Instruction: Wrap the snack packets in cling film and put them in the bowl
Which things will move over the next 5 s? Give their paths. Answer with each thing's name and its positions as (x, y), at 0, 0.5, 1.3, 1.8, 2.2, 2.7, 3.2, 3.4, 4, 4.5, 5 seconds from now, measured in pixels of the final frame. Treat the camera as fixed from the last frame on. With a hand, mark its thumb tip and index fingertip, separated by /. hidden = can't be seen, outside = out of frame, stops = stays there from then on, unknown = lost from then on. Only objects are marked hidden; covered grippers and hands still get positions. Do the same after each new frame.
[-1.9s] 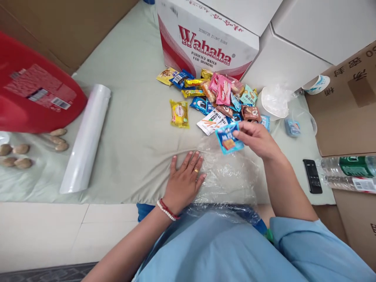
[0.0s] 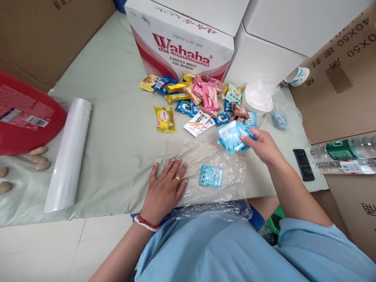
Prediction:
light blue snack packet: (211, 176) (211, 176) (219, 177) (217, 179) (219, 178) (221, 180) (217, 174) (217, 175) (219, 179) (215, 178) (212, 180)
bunch of light blue snack packets: (234, 136) (220, 176) (240, 160) (218, 175) (219, 174) (221, 175) (223, 171) (223, 172) (219, 177) (215, 179) (212, 181)
left hand: (185, 179)/(188, 164) (198, 187)/(210, 176) (212, 189)/(215, 181) (208, 188)/(216, 181) (208, 188)/(215, 181) (204, 188)/(211, 183) (211, 186)/(218, 182) (211, 186)/(218, 182) (203, 188)/(211, 186) (197, 181)/(200, 172) (194, 180)/(198, 169)
right hand: (238, 136)/(239, 139) (219, 174)/(224, 175) (239, 157)/(235, 156) (219, 169)/(214, 166) (221, 165)/(219, 161) (229, 172)/(222, 171) (229, 160)/(224, 156) (227, 158)/(224, 157) (213, 169)/(207, 169) (219, 183)/(215, 165) (216, 186)/(214, 170)

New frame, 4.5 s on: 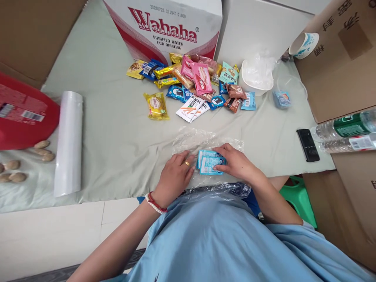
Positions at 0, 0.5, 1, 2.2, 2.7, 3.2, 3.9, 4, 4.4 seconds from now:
light blue snack packet: (209, 162) (206, 164) (213, 167) (204, 163) (206, 152) (211, 152) (215, 152) (213, 152) (199, 156)
bunch of light blue snack packets: (211, 164) (207, 166) (217, 167) (205, 163) (207, 152) (212, 151) (216, 152) (214, 152) (201, 156)
sheet of cling film: (209, 161) (209, 161) (210, 162) (204, 167) (208, 160) (214, 161) (219, 161) (216, 159) (197, 158)
left hand: (193, 167)/(196, 158) (190, 166)/(194, 156) (214, 181)/(217, 173) (194, 154)/(193, 157) (194, 163)/(193, 166) (198, 155)/(208, 154) (200, 163)/(208, 168) (198, 164)/(206, 169) (191, 167)/(191, 163)
right hand: (216, 168)/(211, 151) (213, 170)/(210, 156) (213, 144)/(213, 139) (205, 178)/(198, 173) (209, 164)/(201, 166) (210, 163)/(201, 167) (221, 172)/(213, 173) (216, 162)/(209, 163) (208, 148)/(206, 149)

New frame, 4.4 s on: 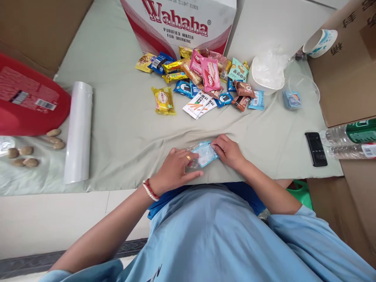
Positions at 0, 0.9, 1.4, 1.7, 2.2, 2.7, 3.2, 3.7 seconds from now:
light blue snack packet: (204, 154) (206, 154) (209, 154) (224, 150) (217, 144) (214, 145) (207, 146) (228, 148)
bunch of light blue snack packets: (206, 154) (207, 154) (210, 154) (225, 150) (218, 143) (214, 145) (208, 145) (228, 147)
sheet of cling film: (204, 155) (200, 154) (208, 153) (219, 150) (215, 145) (213, 146) (207, 145) (226, 148)
left hand: (196, 164)/(196, 160) (178, 146)/(176, 141) (194, 150)/(191, 154) (205, 152)/(203, 153) (212, 153)/(211, 155) (210, 166)/(214, 154) (200, 158)/(197, 151) (214, 161)/(218, 159)
right hand: (213, 145)/(211, 147) (214, 149)/(207, 146) (208, 153)/(198, 149) (223, 148)/(222, 134) (219, 149)/(215, 150) (219, 147)/(213, 144) (209, 152)/(200, 148) (229, 149)/(221, 147)

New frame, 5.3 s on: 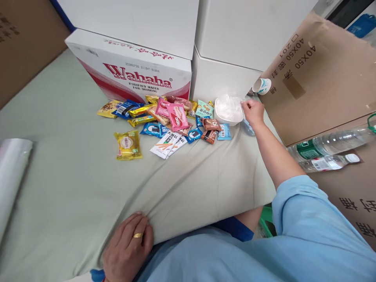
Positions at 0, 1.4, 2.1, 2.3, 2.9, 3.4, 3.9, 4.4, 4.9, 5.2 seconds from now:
sheet of cling film: (234, 106) (184, 189) (207, 183) (197, 186) (186, 200) (177, 200) (165, 265) (163, 272) (157, 210) (166, 211)
crumpled wad of cling film: hidden (173, 196) (160, 202) (135, 206) (135, 206) (135, 206) (135, 206) (173, 184) (218, 159) (210, 186)
crumpled wad of cling film: hidden (178, 184) (175, 186) (175, 186) (175, 186) (175, 186) (176, 184) (177, 175) (219, 151) (218, 154)
left hand: (147, 219)/(150, 218) (171, 193)/(168, 194) (147, 200)/(144, 201) (141, 205)/(128, 200) (166, 203)/(163, 203) (173, 201)/(170, 196) outside/(149, 277) outside (138, 226)/(136, 217) (155, 229)/(154, 218)
right hand: (242, 102)/(240, 105) (193, 193)/(195, 192) (214, 180)/(216, 181) (202, 183)/(208, 186) (202, 187)/(205, 185) (185, 210)/(179, 212) (178, 196)/(177, 195) (180, 186)/(178, 166) (222, 159)/(227, 143) (181, 211)/(182, 179)

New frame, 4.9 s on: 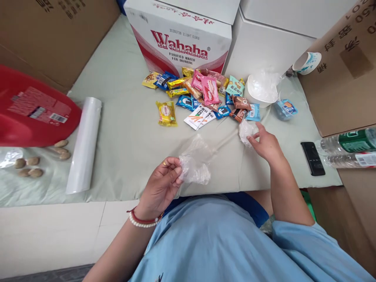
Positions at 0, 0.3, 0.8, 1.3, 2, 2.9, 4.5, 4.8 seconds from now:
sheet of cling film: (195, 162) (203, 164) (211, 163) (217, 164) (212, 167) (200, 163) (209, 163) (205, 161)
left hand: (183, 169)/(179, 165) (195, 173)/(192, 168) (201, 166)/(202, 158) (198, 170)/(192, 166) (191, 173)/(189, 165) (215, 166)/(215, 168) (174, 147)/(172, 151) (172, 146)/(170, 150)
right hand: (249, 137)/(256, 123) (213, 168)/(212, 146) (215, 159)/(211, 161) (240, 145)/(239, 149) (233, 147)/(234, 151) (229, 164)/(230, 145) (236, 129)/(231, 123) (223, 185)/(212, 180)

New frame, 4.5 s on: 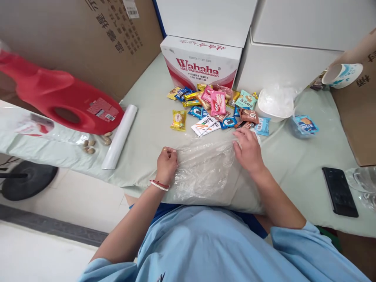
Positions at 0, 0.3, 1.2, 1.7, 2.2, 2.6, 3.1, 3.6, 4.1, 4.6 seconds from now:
sheet of cling film: (203, 168) (200, 166) (196, 165) (188, 167) (196, 167) (200, 171) (197, 168) (205, 172) (201, 167) (200, 173)
left hand: (176, 148)/(174, 152) (175, 148)/(173, 151) (178, 178)/(183, 157) (169, 181)/(181, 158) (181, 159)/(184, 148) (172, 179)/(186, 149) (162, 171)/(176, 156) (188, 167)/(192, 162) (184, 163)/(189, 154) (189, 166)/(193, 153)
right hand: (233, 140)/(229, 134) (212, 193)/(202, 185) (223, 183)/(216, 179) (183, 216)/(176, 204) (196, 231)/(187, 216) (227, 218)/(212, 203) (170, 204)/(161, 190) (170, 198)/(162, 187) (182, 200)/(177, 190) (218, 104)/(228, 94)

